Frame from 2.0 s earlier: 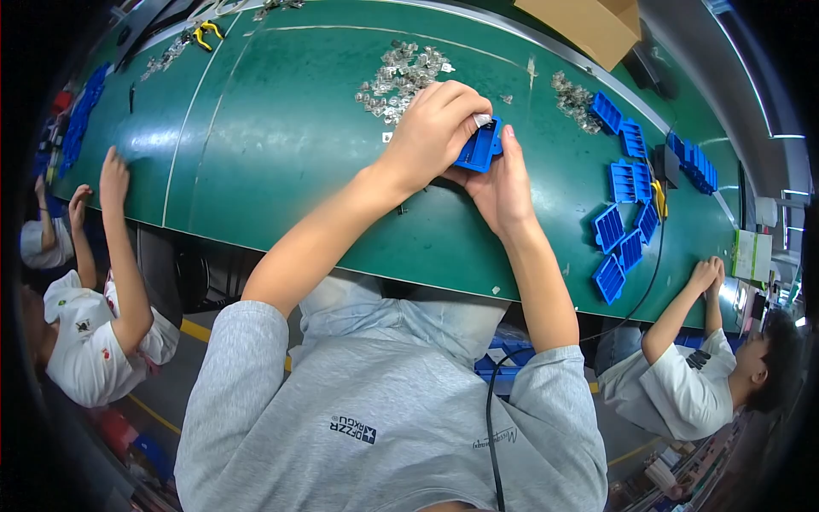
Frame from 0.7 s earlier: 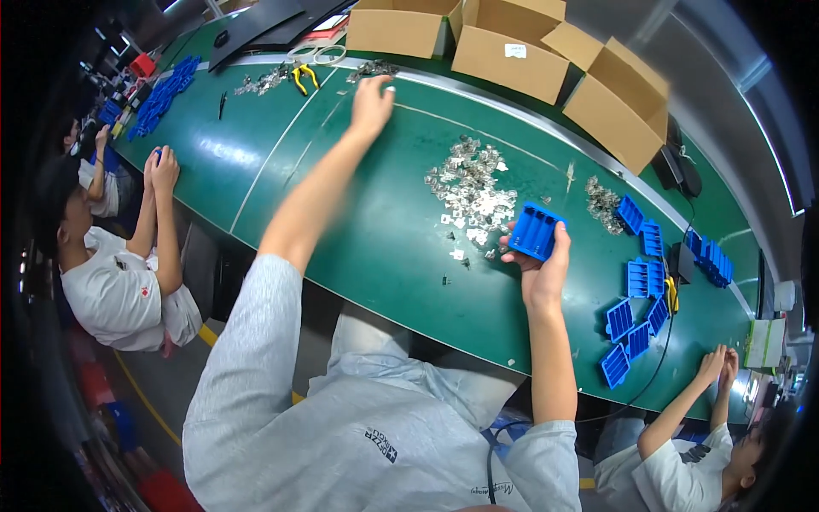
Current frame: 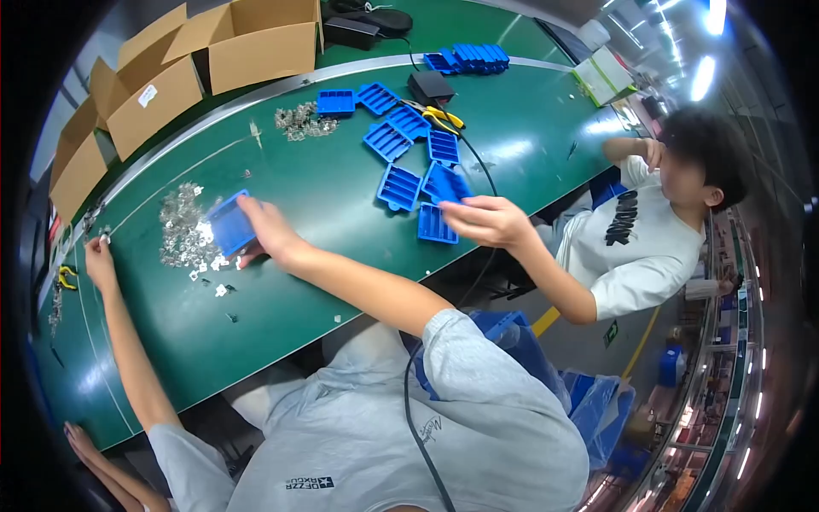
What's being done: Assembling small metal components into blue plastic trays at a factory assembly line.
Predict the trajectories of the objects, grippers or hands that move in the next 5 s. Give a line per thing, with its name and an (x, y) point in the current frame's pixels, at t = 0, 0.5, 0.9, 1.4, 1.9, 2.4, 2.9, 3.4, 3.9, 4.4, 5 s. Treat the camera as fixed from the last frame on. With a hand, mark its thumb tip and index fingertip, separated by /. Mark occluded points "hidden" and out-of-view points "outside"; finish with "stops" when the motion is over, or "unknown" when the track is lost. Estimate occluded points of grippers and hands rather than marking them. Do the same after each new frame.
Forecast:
blue plastic tray: (230, 224) (242, 222) (237, 235) (239, 234) (241, 240) (224, 270) (221, 272) (230, 275) (233, 271) (262, 191) (262, 189)
small metal contact plate: hidden (139, 252) (210, 265) (216, 260) (206, 256) (201, 259) hidden hidden hidden hidden hidden
left hand: (92, 245)/(90, 248) (130, 248)/(129, 242) (205, 273)/(202, 264) (205, 273)/(207, 259) (198, 262)/(204, 254) (195, 267)/(192, 257) (199, 269)/(195, 258) (213, 281)/(214, 264) (215, 278)/(212, 263) (205, 235)/(198, 206) (198, 237)/(193, 226)
right hand: (233, 199)/(222, 222) (243, 199)/(224, 218) (239, 206)/(218, 229) (236, 210)/(223, 229) (234, 225)/(235, 226) (221, 243)/(212, 260) (218, 251)/(212, 262) (222, 271)/(224, 259) (221, 269)/(227, 259) (269, 165)/(257, 181) (271, 163)/(254, 179)

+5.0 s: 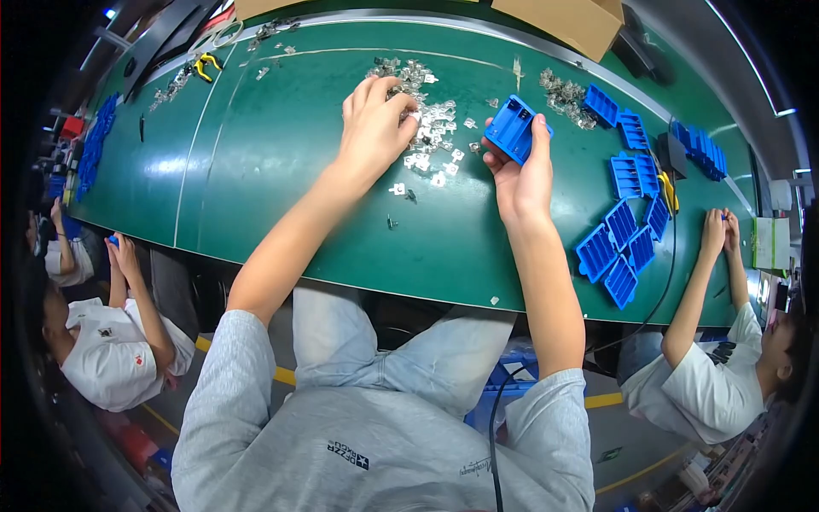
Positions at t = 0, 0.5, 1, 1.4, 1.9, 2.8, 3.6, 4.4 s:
blue plastic tray: (516, 129) (488, 134) (477, 136) (472, 139) (479, 132) (468, 139) (445, 150) (445, 150)
small metal contact plate: hidden hidden (422, 106) (441, 140) (449, 130) (442, 130) (432, 124) hidden
left hand: (410, 118)/(412, 105) (406, 108)/(407, 98) (411, 112)/(417, 101) (428, 139)/(441, 128) (438, 139)/(444, 127) (433, 136)/(440, 127) (418, 125)/(424, 115) (425, 127)/(449, 124)
right hand: (545, 117)/(511, 115) (519, 113)/(485, 114) (511, 114)/(468, 115) (509, 119)/(464, 121) (521, 121)/(472, 120) (508, 121)/(466, 120) (460, 137)/(441, 138) (442, 167)/(458, 130)

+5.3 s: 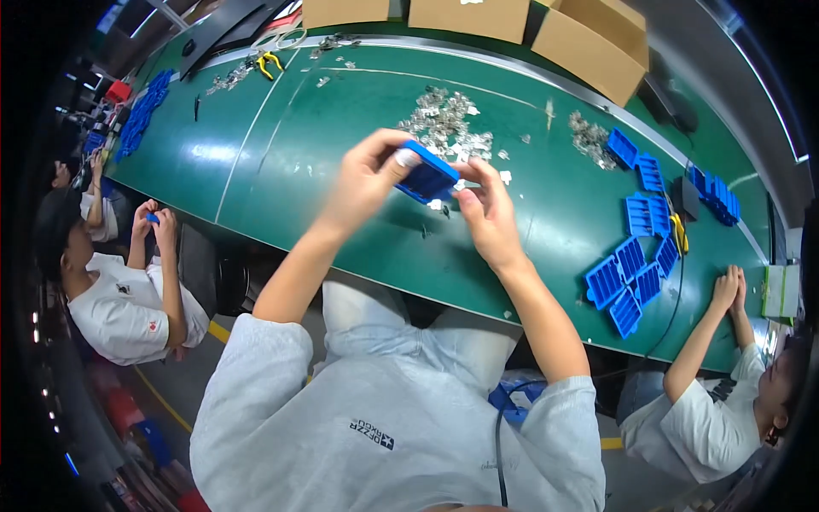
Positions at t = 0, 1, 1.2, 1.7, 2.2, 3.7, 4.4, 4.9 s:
blue plastic tray: (425, 174) (280, 160) (261, 148) (250, 151) stops
blue plastic tray: (605, 282) (605, 282) (605, 282) (598, 286) (506, 158) (504, 167) (504, 171) (483, 180)
left hand: (414, 155)/(416, 145) (272, 140)/(269, 143) (275, 132)/(268, 123) (577, 286)/(587, 282) (501, 194)/(508, 178) (472, 154)/(478, 140) (470, 150)/(476, 151) (462, 144)/(465, 136)
right hand: (459, 192)/(468, 156) (441, 183)/(448, 148) (451, 175)/(453, 152) (483, 154)/(469, 177) (519, 152)/(500, 140) (523, 153)/(500, 147) (517, 156)/(505, 153) (501, 157)/(474, 160)

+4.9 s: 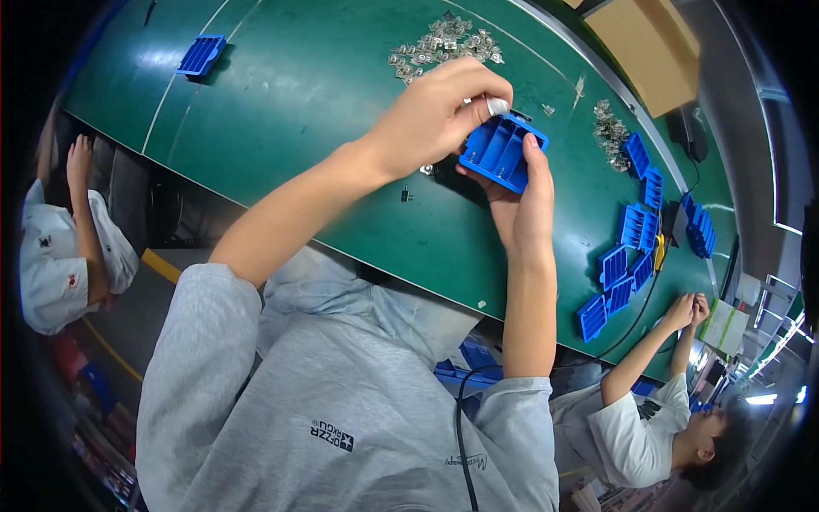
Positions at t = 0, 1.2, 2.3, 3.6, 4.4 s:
blue plastic tray: (504, 151) (497, 163) (566, 117) (532, 122) (536, 119)
left hand: (497, 102)/(502, 92) (491, 145)/(499, 137) (454, 104)/(460, 85) (495, 88)/(521, 79) (521, 92)/(515, 93)
right hand: (536, 133)/(496, 121) (511, 146)/(500, 143) (596, 120)/(550, 94) (548, 112)/(510, 109) (541, 119)/(516, 102)

